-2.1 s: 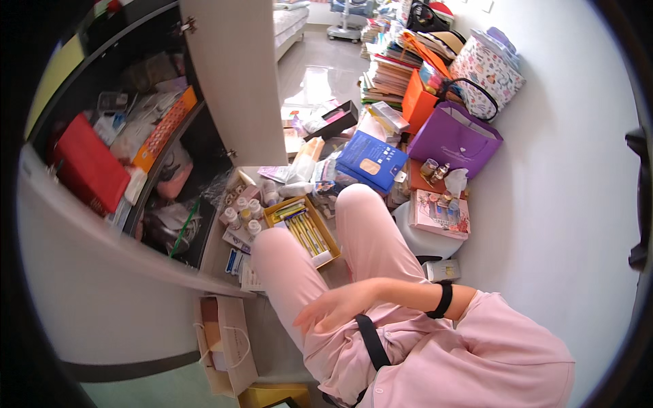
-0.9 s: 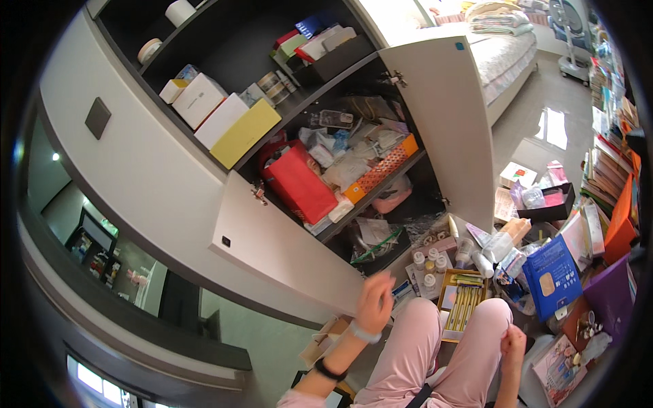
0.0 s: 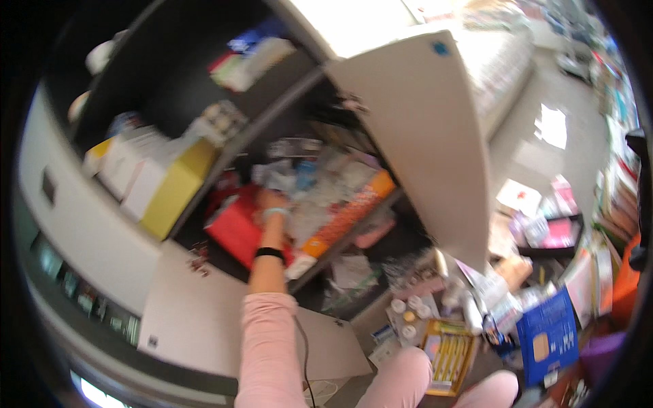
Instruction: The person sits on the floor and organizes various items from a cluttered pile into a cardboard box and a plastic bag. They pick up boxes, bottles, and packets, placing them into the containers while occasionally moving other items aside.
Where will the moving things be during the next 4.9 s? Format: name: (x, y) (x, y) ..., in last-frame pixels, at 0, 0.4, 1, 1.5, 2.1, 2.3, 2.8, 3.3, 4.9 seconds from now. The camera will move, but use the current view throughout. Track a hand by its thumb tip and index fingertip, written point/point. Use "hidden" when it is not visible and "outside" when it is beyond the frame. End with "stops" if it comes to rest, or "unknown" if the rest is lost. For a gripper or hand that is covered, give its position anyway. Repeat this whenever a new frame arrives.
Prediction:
flat blue carton: (548, 336) (548, 336) (556, 337) (571, 328) (539, 260) (539, 260) (539, 260) (539, 260) hidden
white plastic bag with printed characters: hidden hidden hidden hidden (543, 303) (543, 303) (543, 303) (550, 298) (526, 285)
left hand: (280, 196)/(271, 191) (268, 189)/(260, 187) (299, 207)/(292, 195) (416, 278)/(415, 273) (436, 305)/(441, 300) (469, 317)/(474, 315) (516, 330)/(517, 299) (534, 324)/(542, 315) (509, 246)/(511, 236)
right hand: outside outside (545, 373)/(548, 370) (557, 354)/(562, 349) (528, 299)/(530, 292) (550, 326)/(560, 318) (571, 335)/(568, 336) (559, 331)/(570, 322) (555, 341)/(566, 332)

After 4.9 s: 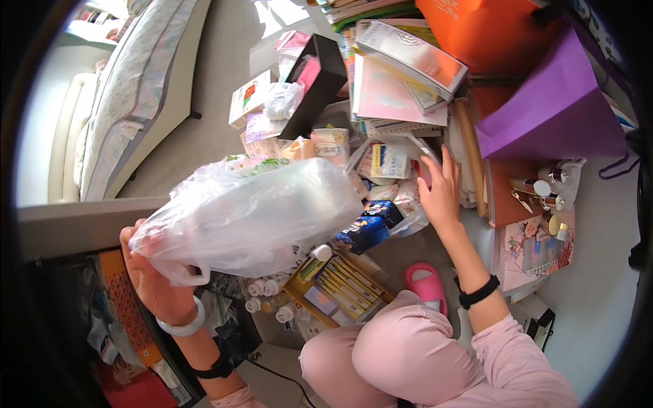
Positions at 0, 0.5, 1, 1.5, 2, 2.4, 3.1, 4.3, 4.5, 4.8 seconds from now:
white plastic bag with printed characters: (255, 216) hidden outside hidden hidden hidden outside outside outside (426, 394)
left hand: (132, 255)/(138, 229) (183, 379)/(166, 362) outside outside outside outside outside outside outside (395, 401)/(396, 401)
right hand: (423, 179)/(426, 157) (285, 305)/(257, 278) (425, 260)/(400, 208) outside outside outside outside outside outside outside/(549, 393)

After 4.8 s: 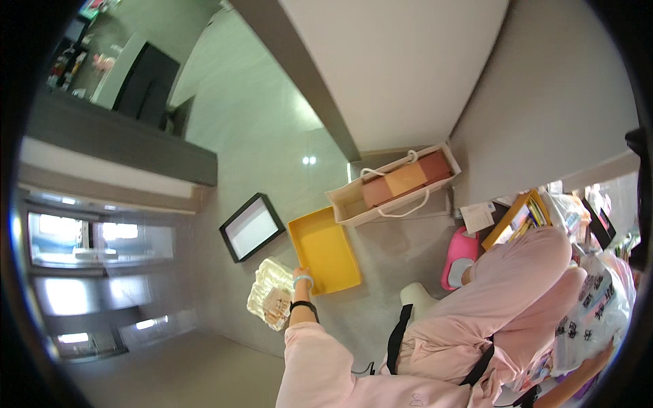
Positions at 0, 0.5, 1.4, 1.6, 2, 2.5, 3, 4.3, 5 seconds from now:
white plastic bag with printed characters: (592, 314) (594, 334) (585, 348) (583, 351) (593, 313) (594, 276) (584, 255) (580, 219) (581, 227)
shallow yellow cardboard box: (324, 251) (335, 280) (531, 243) (543, 221) (544, 210) (515, 225) (524, 226) (550, 247) (550, 247)
left hand: (306, 267)/(301, 268) (311, 274)/(308, 274) (492, 239)/(490, 237) (511, 218)/(511, 214) (516, 208)/(511, 200) (482, 222)/(485, 209) (502, 228)/(500, 207) (580, 211)/(580, 178) (590, 203)/(586, 203)

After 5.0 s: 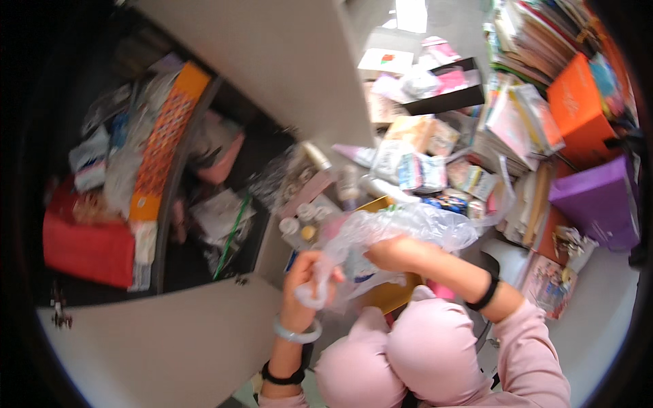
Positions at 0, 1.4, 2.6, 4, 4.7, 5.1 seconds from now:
white plastic bag with printed characters: (383, 243) (239, 235) (257, 287) (209, 259) (237, 258) (236, 259)
white and blue sanitary pad pack: hidden (364, 240) (349, 229) stops
pink and yellow sanitary pad pack: hidden (248, 284) hidden (398, 228) (380, 225) (377, 219)
left hand: (321, 267)/(323, 264) (156, 281)/(154, 259) (201, 341)/(185, 334) (130, 305)/(129, 282) (149, 304)/(149, 280) (150, 300)/(146, 276)
right hand: (375, 254)/(362, 249) (373, 235)/(373, 227) (319, 287)/(302, 281) (399, 224)/(407, 202) (384, 235)/(384, 200) (381, 232)/(378, 199)

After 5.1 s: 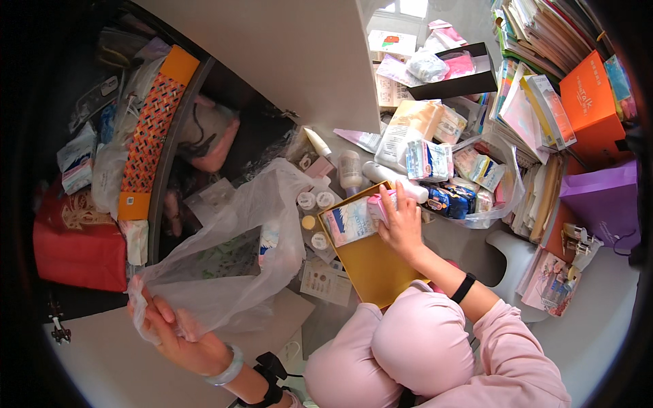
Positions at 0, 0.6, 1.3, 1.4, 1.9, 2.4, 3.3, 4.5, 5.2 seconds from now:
white plastic bag with printed characters: (233, 260) (243, 264) (269, 328) (279, 347) outside (268, 359) outside hidden hidden
pink and yellow sanitary pad pack: (382, 209) (381, 259) hidden hidden hidden hidden (367, 252) stops
white and blue sanitary pad pack: (269, 243) (269, 243) (355, 247) (365, 248) (407, 247) outside (475, 210) (378, 285) (381, 286)
left hand: (144, 312)/(137, 285) (148, 320)/(142, 284) (197, 392)/(204, 380) outside outside (261, 372)/(250, 363) outside (373, 293)/(351, 275) (354, 264)/(326, 251)
right hand: (386, 223)/(384, 188) (397, 258)/(401, 248) (371, 302)/(334, 302) (359, 293)/(323, 290) (404, 278)/(362, 263) outside/(411, 336) (517, 210)/(486, 198) (397, 285)/(400, 281) (429, 215)/(423, 219)

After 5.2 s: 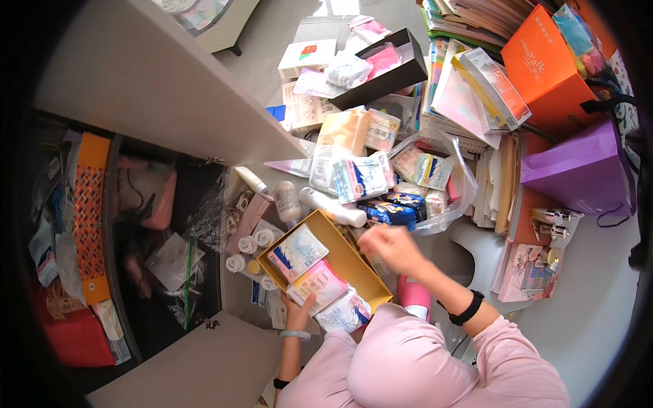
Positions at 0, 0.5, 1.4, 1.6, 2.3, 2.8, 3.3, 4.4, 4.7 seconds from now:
white and blue sanitary pad pack: (363, 176) (361, 177) (389, 171) (334, 239) (323, 233) (328, 235) stops
dark blue sanitary pad pack: (389, 213) (389, 213) (389, 213) (389, 213) (389, 213) (389, 213) (389, 213) (409, 249) (377, 274)
left hand: (313, 295)/(285, 286) (310, 299)/(300, 289) stops
right hand: (370, 239)/(367, 242) (369, 197)/(374, 163) (391, 185)/(396, 145) (354, 260)/(350, 236) (331, 265)/(331, 233) (443, 180)/(446, 169) (456, 175)/(463, 161) (429, 244)/(432, 233) (390, 286)/(399, 266)

